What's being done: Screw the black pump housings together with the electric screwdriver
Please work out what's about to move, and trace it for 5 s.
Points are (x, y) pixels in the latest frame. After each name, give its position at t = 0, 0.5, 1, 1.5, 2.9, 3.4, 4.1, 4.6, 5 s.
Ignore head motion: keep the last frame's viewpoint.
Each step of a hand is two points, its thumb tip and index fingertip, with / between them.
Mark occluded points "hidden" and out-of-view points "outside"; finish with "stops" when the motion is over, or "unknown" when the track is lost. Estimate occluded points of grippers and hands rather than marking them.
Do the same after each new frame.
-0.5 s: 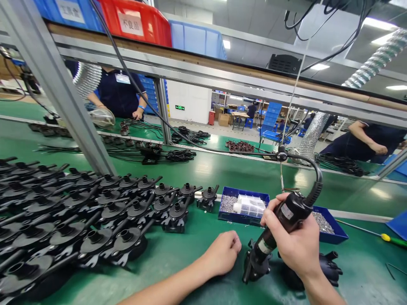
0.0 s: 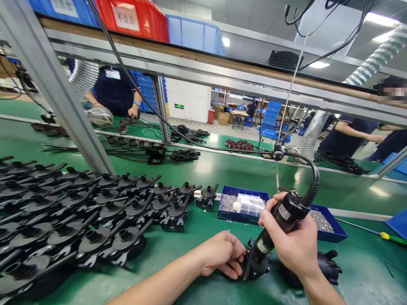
black electric screwdriver: (282, 220) (278, 223) (269, 223) (271, 227) (285, 226) (283, 226) (282, 225) (280, 225) (279, 226)
black pump housing: (256, 263) (257, 273) (255, 273) (256, 273) (256, 265) (256, 265) (260, 271) (260, 271) (253, 264)
left hand: (250, 258)/(245, 258) (259, 281)/(242, 265) (260, 279)/(242, 262) (257, 278)/(250, 256) (245, 252)/(244, 258) (250, 250)/(244, 252) (260, 268)/(244, 260) (257, 267)/(247, 261) (247, 239)/(245, 243)
right hand: (263, 209)/(273, 202) (260, 213)/(269, 205) (253, 215)/(261, 211) (255, 222)/(258, 216) (268, 216)/(273, 212) (265, 217)/(270, 213) (267, 215)/(271, 214) (261, 219)/(265, 216) (261, 216)/(265, 214)

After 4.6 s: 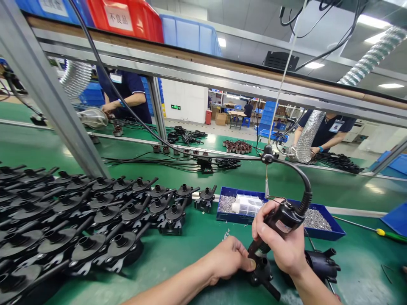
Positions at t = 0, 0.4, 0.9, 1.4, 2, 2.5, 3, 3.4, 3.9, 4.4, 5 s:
black electric screwdriver: (279, 225) (278, 227) (283, 233) (281, 232) (280, 233) (279, 233) (283, 221) (273, 222) (272, 222) (278, 230) (270, 235)
black pump housing: (259, 272) (253, 266) (253, 266) (253, 266) (253, 266) (253, 267) (259, 267) (257, 269) (257, 274) (252, 263) (249, 264)
left hand: (257, 268)/(246, 262) (246, 240)/(244, 244) (225, 227)/(226, 236) (229, 258)/(231, 260) (240, 256)/(238, 256) (248, 260)/(233, 254) (258, 264)/(242, 260) (253, 264)/(243, 257) (262, 283)/(257, 242) (264, 274)/(258, 232) (261, 274)/(261, 235)
right hand: (260, 220)/(264, 216) (259, 217)/(264, 215) (262, 236)/(264, 236) (259, 235)/(261, 232) (257, 235)/(258, 234) (255, 238)/(261, 240) (268, 210)/(273, 209) (256, 211)/(260, 213) (257, 215)/(260, 214) (260, 226)/(264, 221) (252, 229)/(252, 232)

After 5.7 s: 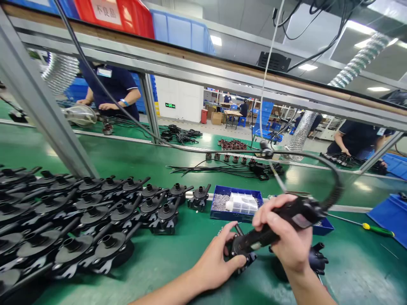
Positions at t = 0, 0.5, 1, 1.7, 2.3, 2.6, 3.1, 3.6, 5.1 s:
black electric screwdriver: (280, 225) (269, 210) (272, 212) (280, 225) (271, 229) (267, 224) (269, 219) (262, 221) (258, 227)
black pump housing: (238, 252) (239, 252) (239, 251) (240, 251) (240, 250) (239, 253) (247, 264) (246, 266) (243, 262)
left hand: (248, 264)/(242, 224) (245, 260)/(238, 223) (245, 260)/(239, 224) (244, 261)/(238, 224) (246, 263)/(240, 225) (247, 267)/(238, 227) (255, 286)/(244, 235) (260, 291)/(245, 238) (257, 279)/(247, 234)
right hand: (267, 211)/(272, 210) (253, 204)/(258, 204) (255, 209)/(260, 209) (264, 228)/(265, 224) (256, 240)/(259, 236) (256, 229)/(258, 224) (252, 217)/(255, 216) (244, 228)/(249, 224) (243, 230)/(248, 226)

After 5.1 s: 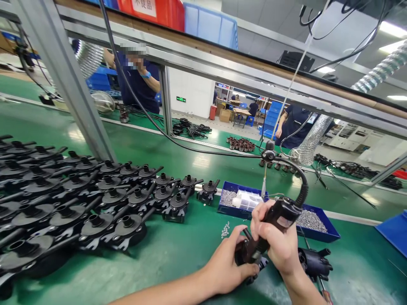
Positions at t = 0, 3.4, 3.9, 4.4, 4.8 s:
black electric screwdriver: (272, 225) hidden hidden (313, 232) (300, 227)
black pump housing: (249, 258) outside stops
left hand: (262, 276)/(253, 233) outside/(93, 278) (234, 237)/(231, 238) (219, 226)/(226, 228) (218, 226)/(222, 231)

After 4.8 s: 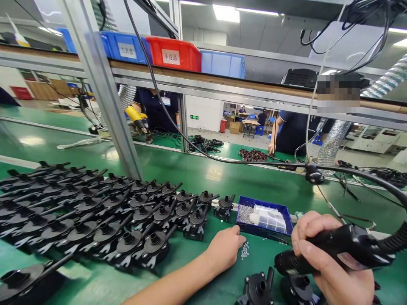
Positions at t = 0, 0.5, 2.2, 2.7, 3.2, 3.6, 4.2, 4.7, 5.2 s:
black electric screwdriver: (331, 252) (292, 242) (286, 247) (281, 242) (280, 243) (292, 254) (279, 247) (292, 256) (289, 253)
right hand: (304, 235)/(310, 239) (274, 234)/(278, 234) (269, 264)/(271, 251) (261, 227)/(264, 230) (258, 230)/(262, 231) (266, 233)/(275, 233) (258, 231)/(265, 230) (275, 233)/(280, 235) (270, 233)/(274, 237)

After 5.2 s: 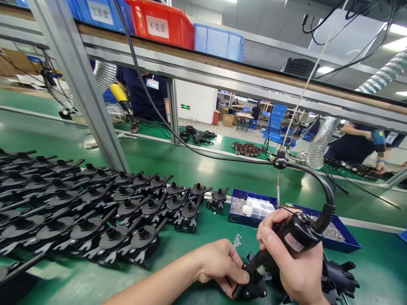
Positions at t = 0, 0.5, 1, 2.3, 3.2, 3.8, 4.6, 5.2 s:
black electric screwdriver: (284, 244) (281, 239) (273, 233) (286, 238) (286, 242) (291, 240) (284, 239) (284, 243)
black pump housing: (253, 285) (254, 283) (254, 283) (257, 289) (257, 289) (266, 289) (266, 290) (254, 272)
left hand: (251, 283)/(242, 280) (256, 290)/(243, 286) (253, 292)/(249, 266) (230, 234)/(233, 240) (237, 281)/(241, 279) (262, 294)/(248, 280) (260, 299)/(248, 277) (232, 239)/(235, 247)
right hand: (267, 225)/(269, 229) (262, 222)/(266, 225) (253, 220)/(258, 219) (266, 223)/(270, 227) (262, 229)/(267, 235) (272, 224)/(273, 230) (262, 229)/(268, 228) (258, 235)/(264, 243)

